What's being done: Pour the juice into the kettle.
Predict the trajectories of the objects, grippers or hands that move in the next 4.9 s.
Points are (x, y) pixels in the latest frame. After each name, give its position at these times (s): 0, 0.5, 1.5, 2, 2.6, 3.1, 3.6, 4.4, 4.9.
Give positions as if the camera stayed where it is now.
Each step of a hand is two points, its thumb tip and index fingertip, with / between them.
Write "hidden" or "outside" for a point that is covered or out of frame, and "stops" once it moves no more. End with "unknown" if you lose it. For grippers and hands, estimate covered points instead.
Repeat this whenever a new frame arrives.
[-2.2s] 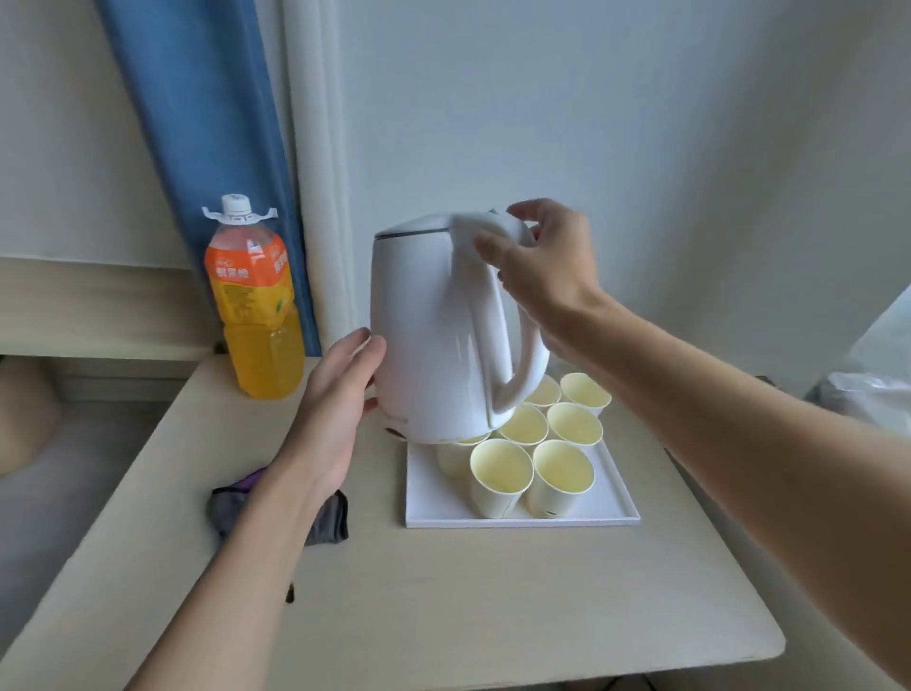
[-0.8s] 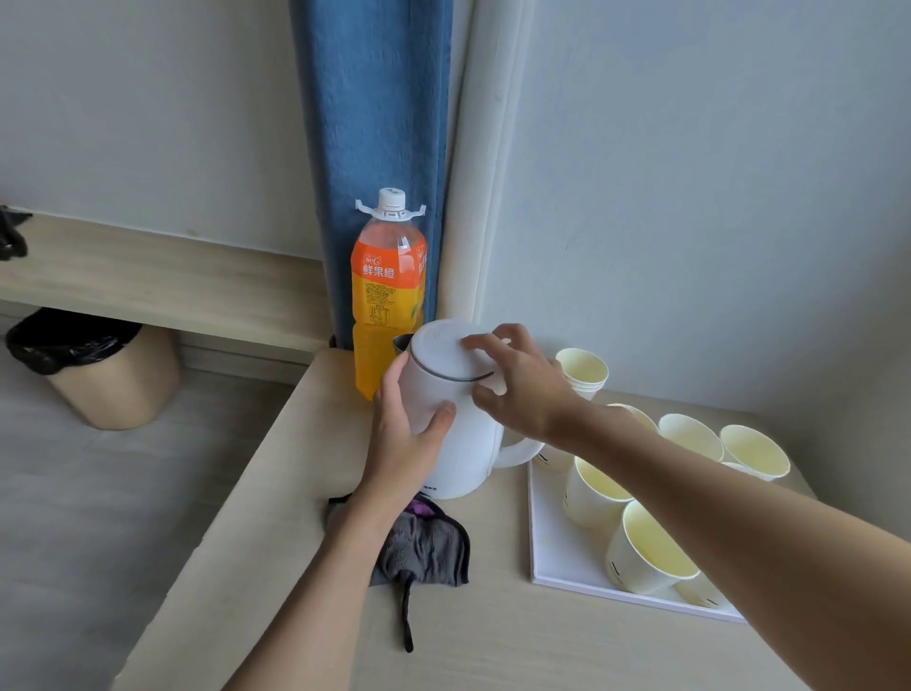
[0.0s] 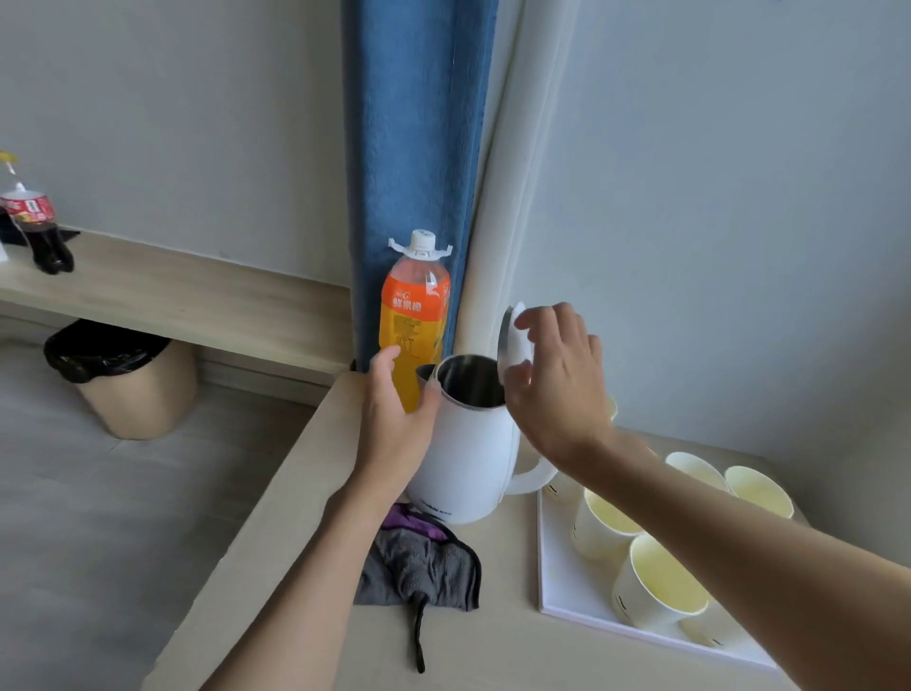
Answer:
large orange juice bottle: (413, 325) (415, 339) (315, 429) (314, 450) stops
left hand: (433, 380)/(400, 345) (470, 292)/(391, 272) (337, 406)/(303, 345) (354, 409)/(322, 347) (345, 421)/(332, 354) (348, 419)/(330, 353) (350, 420)/(331, 348) (351, 420)/(331, 348) (357, 443)/(295, 355)
right hand: (529, 371)/(520, 333) (465, 263)/(468, 253) (268, 281)/(325, 297) (275, 308)/(320, 332) (296, 336)/(291, 321) (274, 330)/(306, 324) (292, 331)/(303, 326) (286, 326)/(302, 320) (313, 323)/(302, 324)

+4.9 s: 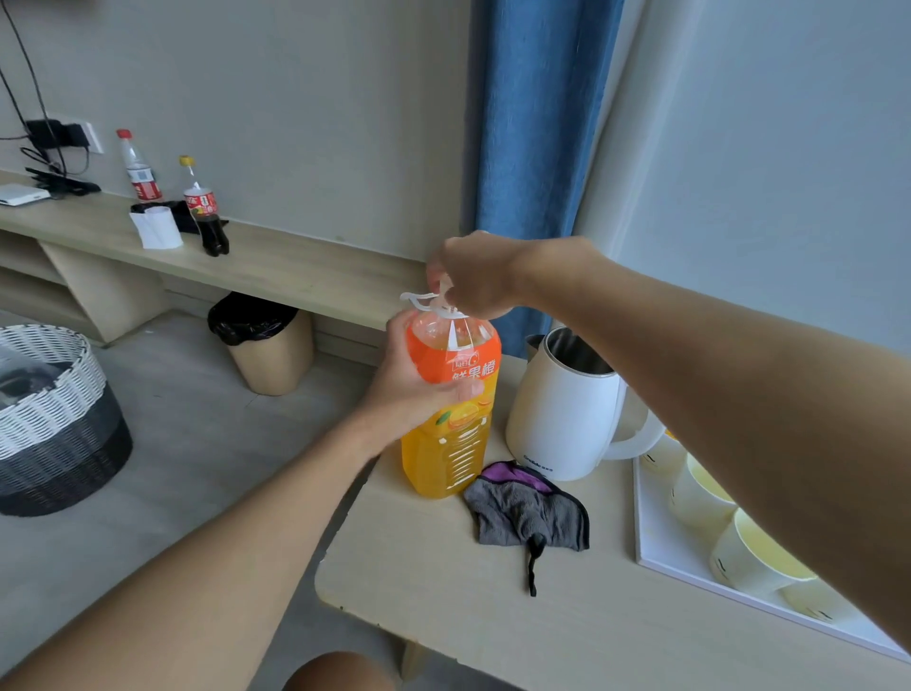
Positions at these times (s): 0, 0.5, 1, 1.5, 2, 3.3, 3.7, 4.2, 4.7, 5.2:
large orange juice bottle: (450, 399) (441, 394) (434, 391) (428, 375) (442, 379) (437, 384) (450, 395) (459, 398) (456, 399) (435, 413)
white bottle cap: hidden (500, 278) (486, 380) (476, 449) stops
left hand: (488, 392)/(432, 318) (478, 429)/(415, 385) (464, 434)/(404, 381) (459, 417)/(400, 371) (481, 415)/(420, 355) (475, 423)/(419, 352) (386, 385)/(351, 381) (370, 434)/(390, 460) (397, 401)/(423, 426) (384, 409)/(385, 452)
right hand: (457, 290)/(443, 291) (497, 278)/(489, 260) (491, 443)/(491, 438) (484, 397)/(488, 386) (424, 378)/(489, 314) (429, 358)/(504, 318) (464, 338)/(528, 332) (476, 336)/(548, 333) (499, 329)/(562, 347) (484, 347)/(536, 373)

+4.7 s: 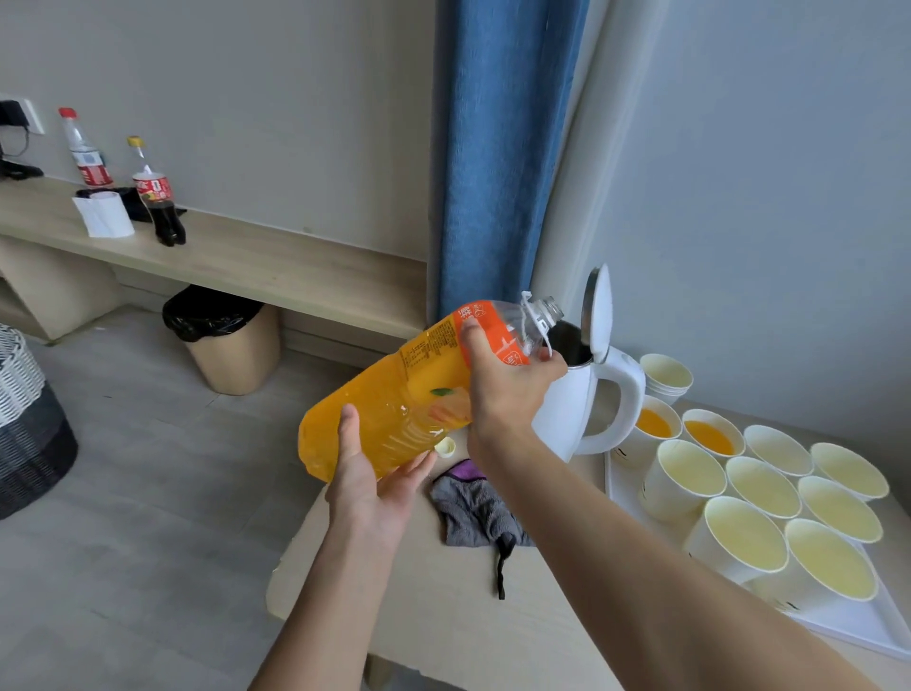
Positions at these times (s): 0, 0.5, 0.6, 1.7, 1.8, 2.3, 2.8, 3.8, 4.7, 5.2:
large orange juice bottle: (420, 393) (397, 408) (391, 406) (383, 379) (384, 377) (385, 369) (384, 367) (384, 360) stops
left hand: (356, 396)/(386, 422) (341, 404)/(343, 451) (335, 400)/(321, 469) (362, 375)/(277, 422) (362, 373)/(275, 420) (367, 368)/(267, 406) (368, 363)/(266, 400) (371, 361)/(254, 395) (371, 359)/(249, 395) (375, 354)/(251, 385)
right hand: (463, 317)/(530, 337) (448, 338)/(504, 365) (446, 335)/(500, 365) (463, 308)/(486, 350) (463, 308)/(487, 349) (468, 302)/(484, 343) (469, 302)/(479, 342) (471, 299)/(475, 340) (478, 299)/(476, 337) (481, 299)/(473, 336)

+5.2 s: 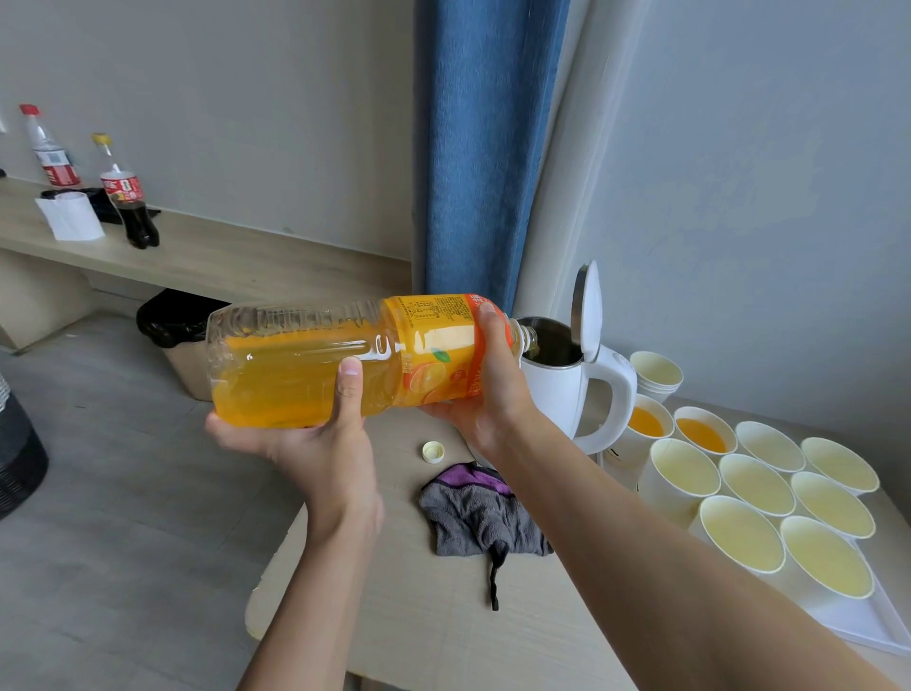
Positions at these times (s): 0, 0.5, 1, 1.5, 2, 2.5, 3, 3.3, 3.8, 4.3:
left hand: (356, 359)/(224, 394) (356, 357)/(223, 390) (357, 357)/(223, 388) (358, 355)/(225, 385) (358, 356)/(222, 387) (361, 354)/(219, 384) (360, 351)/(218, 382) (360, 351)/(217, 380) stops

